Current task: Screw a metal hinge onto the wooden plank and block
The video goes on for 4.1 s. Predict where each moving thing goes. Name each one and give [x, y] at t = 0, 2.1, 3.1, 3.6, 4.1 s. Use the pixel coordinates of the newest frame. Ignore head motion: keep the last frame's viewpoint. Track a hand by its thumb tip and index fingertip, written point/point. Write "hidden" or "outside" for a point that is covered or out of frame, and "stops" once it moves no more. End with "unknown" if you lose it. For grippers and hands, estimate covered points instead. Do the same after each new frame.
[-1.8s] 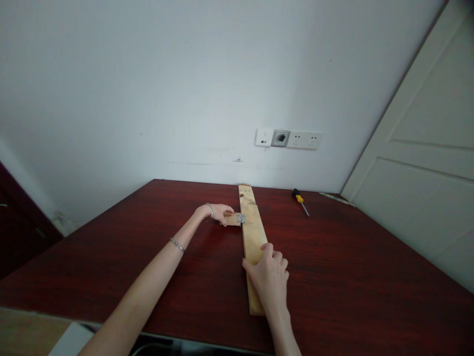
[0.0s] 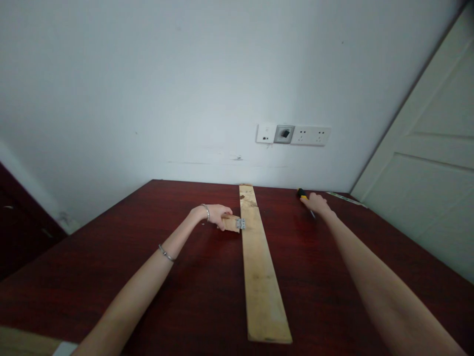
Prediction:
yellow and black screwdriver: [305, 201] [249, 187] [243, 193] stops
right hand: [301, 198]/[311, 198] [247, 183]/[250, 179] [243, 189]/[244, 185] stops

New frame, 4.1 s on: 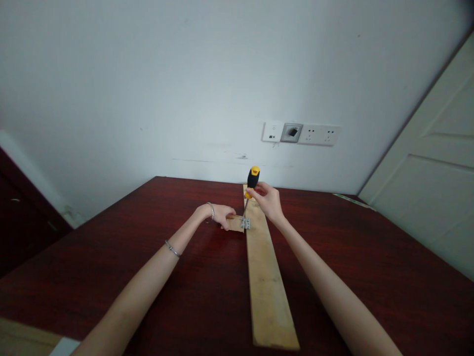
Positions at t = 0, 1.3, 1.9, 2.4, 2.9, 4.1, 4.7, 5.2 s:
left hand: [227, 231]/[235, 220] [227, 230]/[236, 219] [227, 230]/[235, 219] [227, 230]/[235, 219] [228, 231]/[238, 215] [235, 236]/[239, 218] stops
right hand: [248, 189]/[250, 185] [255, 191]/[264, 166] [253, 186]/[255, 165] [244, 183]/[249, 163] [244, 182]/[247, 162] [250, 181]/[249, 162] [249, 179]/[250, 162] [247, 180]/[249, 163]

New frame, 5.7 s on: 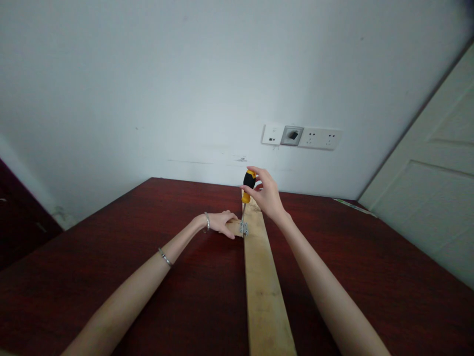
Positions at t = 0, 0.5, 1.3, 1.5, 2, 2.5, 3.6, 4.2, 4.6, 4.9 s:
small wooden block: [235, 227] [235, 227] [235, 225] [234, 225] [222, 208] [215, 202] [218, 207] [223, 202] [226, 206] [226, 207]
metal hinge: [243, 228] [243, 227] [243, 224] [242, 225] [231, 207] [224, 202] [227, 208] [232, 200] [235, 205] [236, 207]
yellow and black screwdriver: [246, 197] [246, 196] [250, 191] [253, 188] [263, 201] [238, 228] [234, 240] stops
left hand: [233, 240]/[237, 222] [233, 240]/[237, 222] [233, 237]/[238, 220] [232, 238]/[238, 220] [220, 220]/[227, 203] [214, 216]/[221, 197] [217, 220]/[223, 202] [223, 215]/[229, 195] [226, 219]/[232, 198] [226, 221]/[231, 200]
right hand: [246, 186]/[246, 168] [249, 186]/[249, 166] [252, 181]/[256, 163] [257, 175]/[264, 158] [260, 182]/[265, 175] [233, 211]/[236, 207] [227, 225]/[232, 220] [243, 200]/[239, 199] [238, 205]/[236, 202] [238, 208]/[238, 203]

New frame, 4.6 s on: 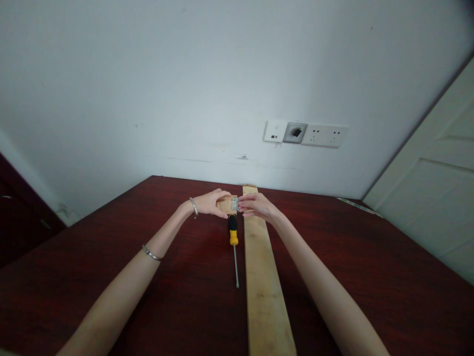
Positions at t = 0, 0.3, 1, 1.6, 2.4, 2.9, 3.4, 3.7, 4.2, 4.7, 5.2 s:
small wooden block: [227, 205] [227, 206] [229, 208] [230, 207] [230, 206] [206, 200] [193, 207] stops
metal hinge: [236, 204] [236, 206] [238, 207] [238, 205] [241, 203] [245, 198] [240, 203] [240, 201] [242, 197] [240, 200] [247, 203]
left hand: [227, 219]/[232, 197] [226, 220]/[231, 199] [229, 223]/[233, 200] [229, 221]/[232, 200] [229, 219]/[232, 196] [206, 212]/[208, 194] [195, 216]/[194, 202] [196, 216]/[194, 201] [219, 187]/[221, 189] [230, 201]/[236, 199] [239, 203]/[240, 203]
right hand: [239, 205]/[237, 201] [239, 207]/[239, 202] [241, 206]/[240, 203] [238, 207]/[240, 202] [237, 204]/[241, 198] [243, 199]/[246, 193] [239, 202]/[241, 197] [239, 202]/[241, 195] [240, 197]/[242, 193] [238, 200]/[239, 196] [246, 203]/[246, 199]

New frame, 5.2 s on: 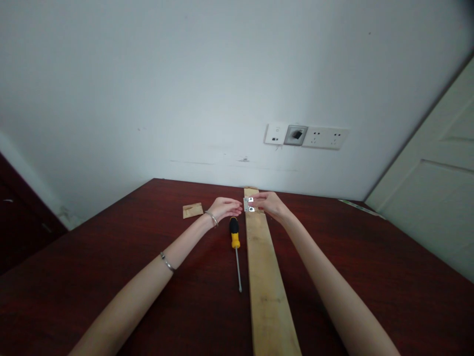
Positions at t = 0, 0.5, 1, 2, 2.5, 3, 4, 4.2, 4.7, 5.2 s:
metal hinge: [249, 205] [247, 210] [257, 211] [258, 229] stops
left hand: [241, 206]/[242, 205] [245, 212]/[245, 209] [241, 210]/[241, 208] [251, 235]/[258, 217] [252, 236]/[261, 211] [253, 235]/[261, 211] [254, 233]/[261, 211] [254, 234]/[260, 213] [254, 232]/[261, 214] [257, 238]/[262, 214]
right hand: [248, 205]/[248, 201] [247, 210]/[247, 206] [258, 212]/[257, 208] [273, 233]/[268, 230] [260, 235]/[264, 220] [262, 231]/[264, 219] stops

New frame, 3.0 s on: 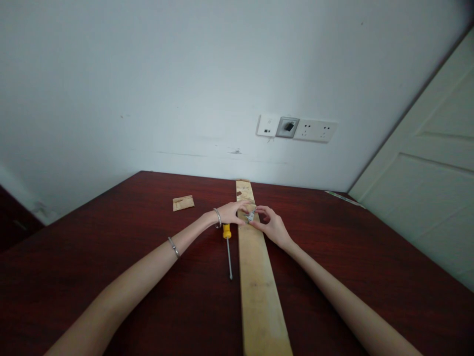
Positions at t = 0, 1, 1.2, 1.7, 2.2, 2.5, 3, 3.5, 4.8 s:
right hand: [252, 222]/[255, 210] [253, 222]/[256, 208] [252, 225]/[255, 211] [252, 224]/[254, 210] [252, 222]/[255, 208] [253, 220]/[257, 207] [253, 216]/[256, 204] [252, 204]/[251, 207] [250, 206]/[249, 208]

